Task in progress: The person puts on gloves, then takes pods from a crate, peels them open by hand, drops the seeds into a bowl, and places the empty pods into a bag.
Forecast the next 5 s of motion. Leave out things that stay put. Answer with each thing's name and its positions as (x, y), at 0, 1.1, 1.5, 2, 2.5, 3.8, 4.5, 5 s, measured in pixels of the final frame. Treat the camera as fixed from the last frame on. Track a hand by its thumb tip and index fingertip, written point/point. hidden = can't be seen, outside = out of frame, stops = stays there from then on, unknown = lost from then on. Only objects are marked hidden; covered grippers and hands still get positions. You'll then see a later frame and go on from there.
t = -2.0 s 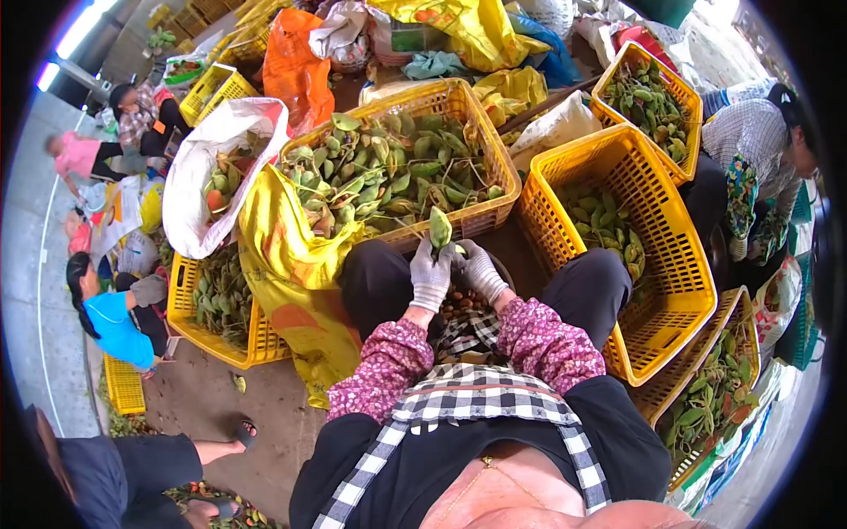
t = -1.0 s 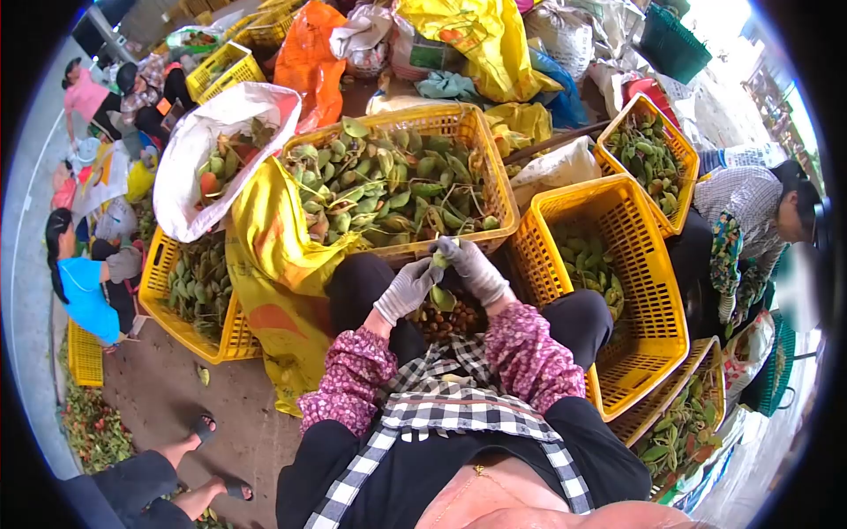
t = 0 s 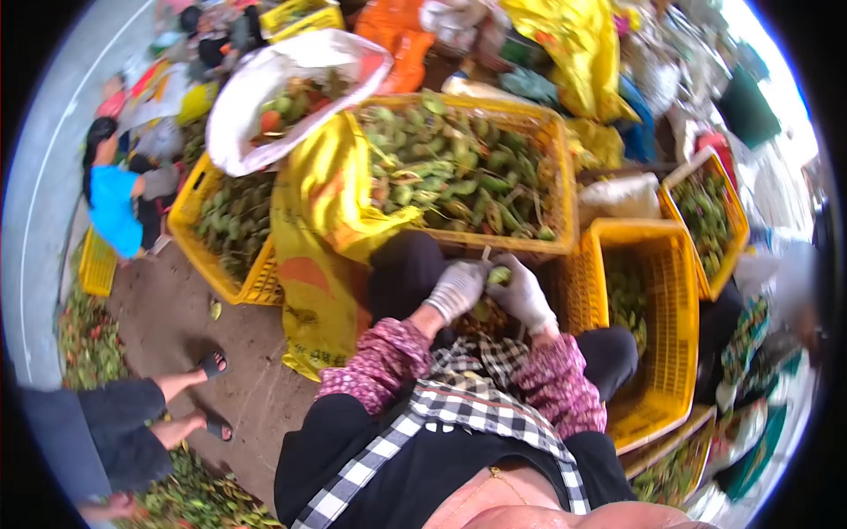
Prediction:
green pod with long stem: hidden hidden (422, 151) (482, 188) (494, 268) (463, 285) (477, 264) (485, 282)
left hand: (481, 271)/(482, 270) (413, 126)/(409, 127) (427, 161)/(415, 149) (470, 172)/(479, 161) (490, 255)/(501, 251) (459, 247)/(453, 245) (476, 261)/(475, 264) (487, 288)/(483, 283)
right hand: (488, 286)/(495, 262) (476, 275)/(473, 266) (471, 279)/(470, 271) (527, 208)/(554, 195) (503, 288)/(520, 252) (486, 289)/(478, 278) (488, 300)/(503, 267) (478, 283)/(466, 279)

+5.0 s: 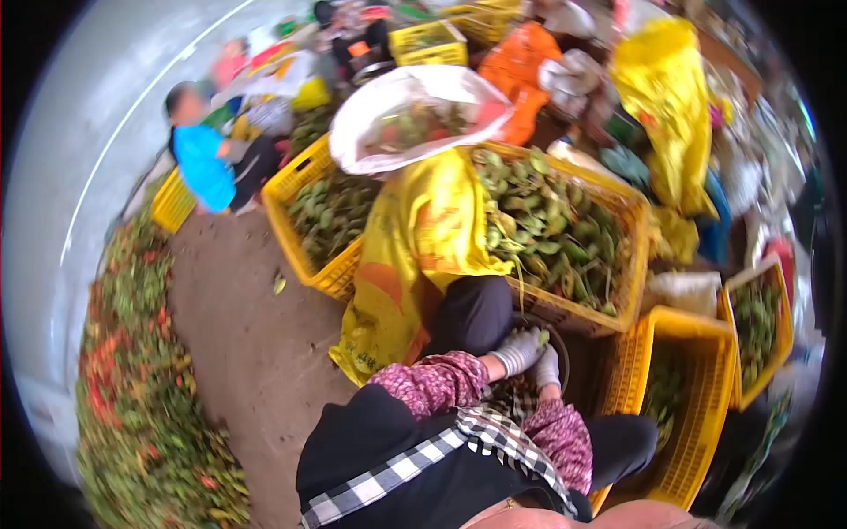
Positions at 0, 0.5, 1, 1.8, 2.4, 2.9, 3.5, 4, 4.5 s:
green pod with long stem: (543, 339) (469, 198) hidden hidden hidden hidden hidden hidden hidden
yellow-green pod: hidden hidden hidden (583, 254) (563, 313) (556, 305) hidden hidden hidden
left hand: (543, 344)/(541, 338) (496, 205)/(490, 187) (514, 193)/(518, 181) (581, 270)/(578, 248) (554, 306)/(559, 311) (554, 306)/(555, 289) (444, 123)/(427, 118) (547, 271)/(541, 262) (547, 228)/(544, 233)
right hand: (535, 338)/(525, 332) (521, 358)/(530, 347) (562, 384)/(563, 385) (586, 309)/(588, 305) (562, 334)/(574, 314) (544, 329)/(548, 319) (525, 360)/(530, 359) (531, 346)/(535, 342) (572, 267)/(588, 264)

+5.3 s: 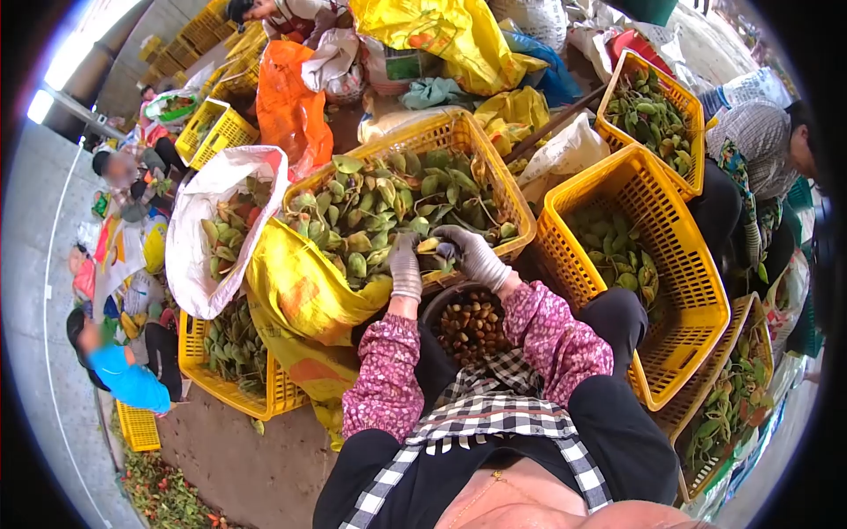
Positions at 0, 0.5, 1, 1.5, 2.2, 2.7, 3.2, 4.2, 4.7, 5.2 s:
cluster of green and yellow pods: (426, 246) (453, 251) (470, 273) (479, 285) (486, 289) (436, 277) (492, 285) (437, 362) (380, 421) (219, 289)
left hand: (408, 230)/(421, 232) (444, 258)/(453, 257) (454, 267)/(461, 275) (473, 284)/(473, 271) (464, 277)/(480, 283) (426, 277)/(440, 265) (491, 290)/(487, 278) (436, 336)/(437, 328) (373, 388)/(385, 382) (202, 270)/(213, 267)
right hand: (439, 250)/(434, 234) (461, 274)/(460, 267) (487, 292)/(479, 276) (492, 265)/(487, 267) (509, 261)/(499, 263) (464, 306)/(459, 300) (476, 300)/(463, 295) (488, 235)/(486, 236) (253, 412)/(229, 391) (459, 267)/(455, 262)

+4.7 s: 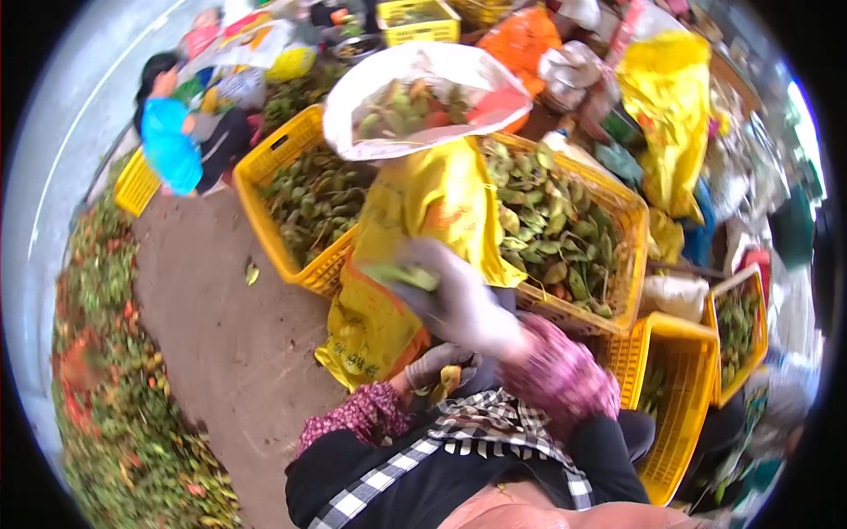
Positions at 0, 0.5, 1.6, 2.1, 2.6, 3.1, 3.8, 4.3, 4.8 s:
cluster of green and yellow pods: (449, 378) (431, 146) hidden hidden hidden hidden hidden hidden hidden
small green pod: hidden hidden (587, 304) (583, 345) (564, 354) (535, 349) (567, 340) hidden hidden
left hand: (474, 348)/(481, 349) (437, 118)/(440, 126) (588, 291)/(589, 304) (590, 350)/(591, 347) (581, 349)/(577, 353) (588, 307)/(588, 311) (596, 261)/(589, 263) (572, 264)/(578, 271) (560, 248)/(566, 263)
right hand: (394, 287)/(396, 246) (606, 314)/(607, 308) (587, 308)/(592, 305) (574, 344)/(562, 334) (561, 344)/(561, 332) (537, 344)/(540, 333) (562, 342)/(568, 332) (603, 286)/(599, 284) (587, 296)/(588, 288)

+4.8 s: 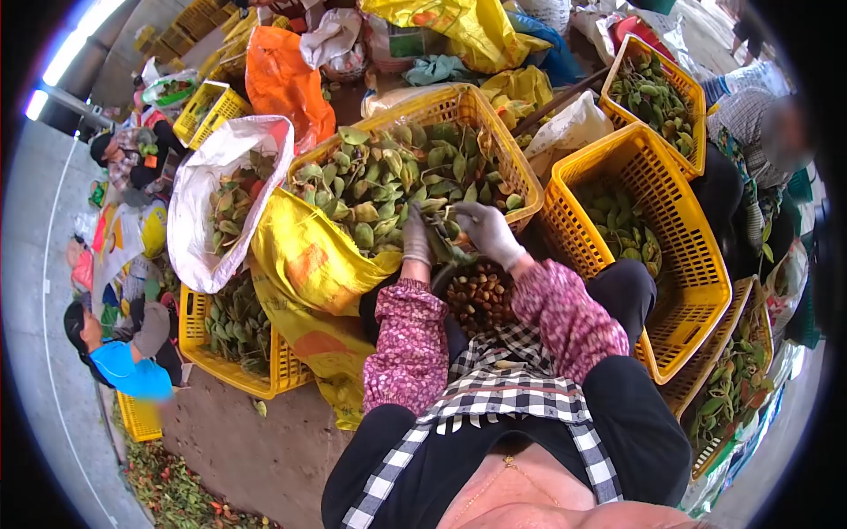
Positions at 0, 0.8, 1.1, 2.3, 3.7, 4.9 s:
pod sprig with large leaf: (442, 238) (449, 234) (444, 231) (442, 234) (420, 272) hidden
left hand: (411, 200)/(432, 204) (414, 209)/(430, 206) (414, 204)/(428, 205) (413, 196)/(421, 203) (400, 270)/(406, 255) (280, 249)/(268, 243)
right hand: (461, 220)/(457, 212) (448, 241)/(452, 232) (489, 219)/(495, 198) (479, 211)/(469, 219) (487, 261)/(484, 230) (484, 274)/(480, 271)

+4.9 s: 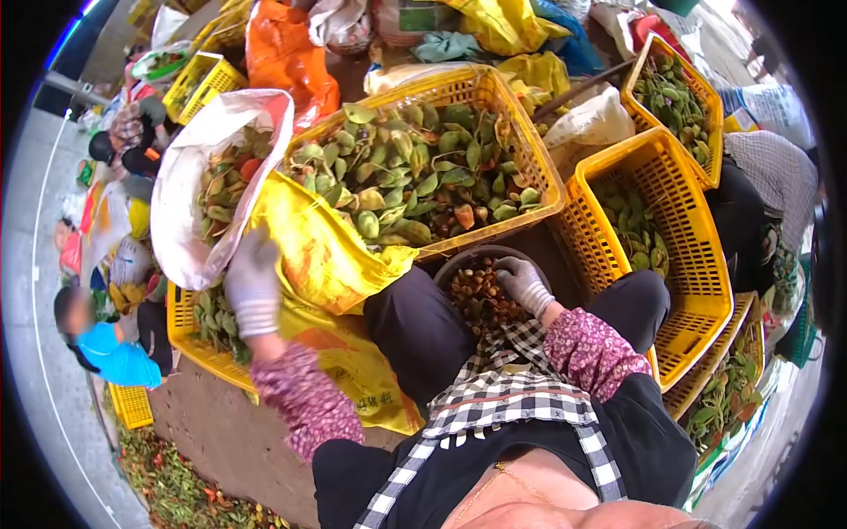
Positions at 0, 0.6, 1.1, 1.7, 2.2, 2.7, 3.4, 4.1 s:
slender green pod: hidden (421, 172) (464, 202) hidden hidden hidden hidden hidden
left hand: (277, 247)/(262, 238) (423, 159)/(428, 163) (456, 207)/(463, 209) (404, 181)/(384, 166) (369, 154)/(370, 158) (456, 172)/(448, 157) (235, 239)/(251, 222) (353, 193)/(341, 202)
right hand: (496, 275)/(492, 271) (498, 268)/(491, 262) (476, 250)/(475, 215) (494, 257)/(492, 250) (489, 261)/(487, 254) (489, 264)/(487, 254) (485, 265)/(484, 259) (483, 271)/(481, 264)

